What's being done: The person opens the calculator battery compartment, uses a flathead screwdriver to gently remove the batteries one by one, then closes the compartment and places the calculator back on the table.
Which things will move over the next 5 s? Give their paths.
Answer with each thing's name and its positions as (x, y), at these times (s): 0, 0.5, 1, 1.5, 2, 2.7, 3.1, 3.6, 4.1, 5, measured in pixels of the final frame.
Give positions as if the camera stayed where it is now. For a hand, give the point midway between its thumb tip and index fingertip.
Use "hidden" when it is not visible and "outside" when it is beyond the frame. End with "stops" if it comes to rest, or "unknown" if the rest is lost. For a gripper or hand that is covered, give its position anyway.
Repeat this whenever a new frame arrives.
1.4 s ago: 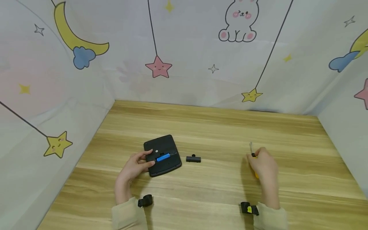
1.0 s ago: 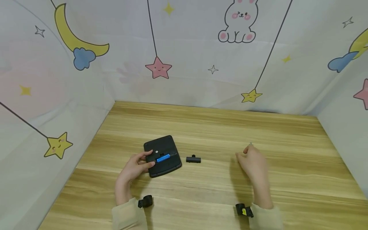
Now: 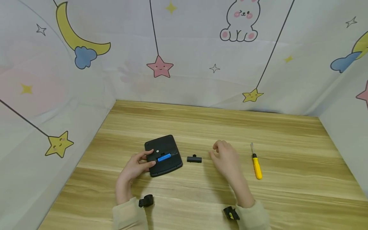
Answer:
right hand: (208, 150) (197, 149) (184, 152) (175, 152) (172, 153) (168, 154) (166, 155) (165, 155) stops

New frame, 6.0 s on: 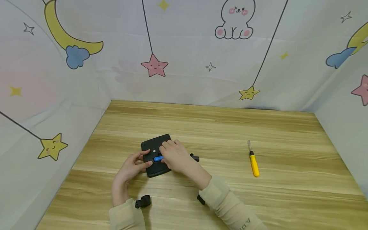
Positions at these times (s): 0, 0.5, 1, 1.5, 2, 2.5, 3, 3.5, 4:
blue battery: (159, 158) (162, 158) (165, 158) (170, 160) (174, 164) (178, 167) (181, 172) (182, 174) (182, 174)
right hand: (159, 156) (161, 157) (165, 158) (170, 161) (174, 164) (178, 166) (179, 170) stops

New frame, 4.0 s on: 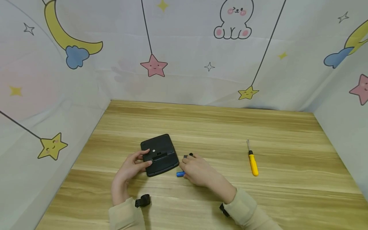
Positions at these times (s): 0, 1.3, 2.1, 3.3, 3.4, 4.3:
right hand: (179, 171) (179, 172) (182, 158) (186, 155) stops

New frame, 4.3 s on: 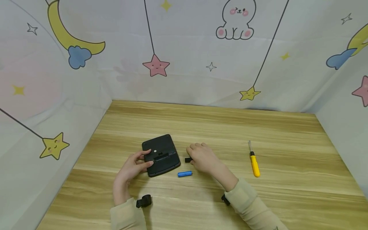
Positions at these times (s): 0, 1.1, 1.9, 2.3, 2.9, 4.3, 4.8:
small black battery cover: (189, 160) (183, 156) (174, 156) (170, 156) (165, 157) (158, 157) (158, 157)
right hand: (186, 156) (182, 154) (173, 154) (170, 155) (164, 158) (157, 156) (157, 155)

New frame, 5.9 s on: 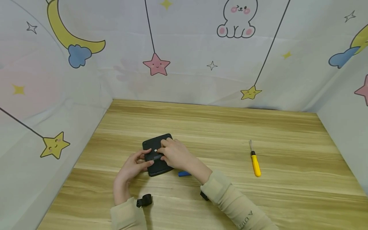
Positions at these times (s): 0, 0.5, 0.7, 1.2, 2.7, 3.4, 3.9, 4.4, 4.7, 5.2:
right hand: (156, 154) (157, 154) (156, 153) (157, 153) (167, 151) (168, 147) (168, 147) (169, 147) stops

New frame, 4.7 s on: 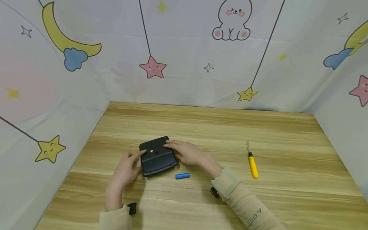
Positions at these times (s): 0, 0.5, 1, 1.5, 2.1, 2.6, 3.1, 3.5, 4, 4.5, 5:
black calculator: (158, 156) (158, 155) (158, 154) (157, 154) (156, 154) (155, 152) (155, 151) stops
left hand: (141, 158) (140, 156) (140, 154) (139, 153) (139, 153) stops
right hand: (166, 149) (167, 147) (167, 146) (167, 145) (167, 145) (167, 144) (167, 142) (167, 140) stops

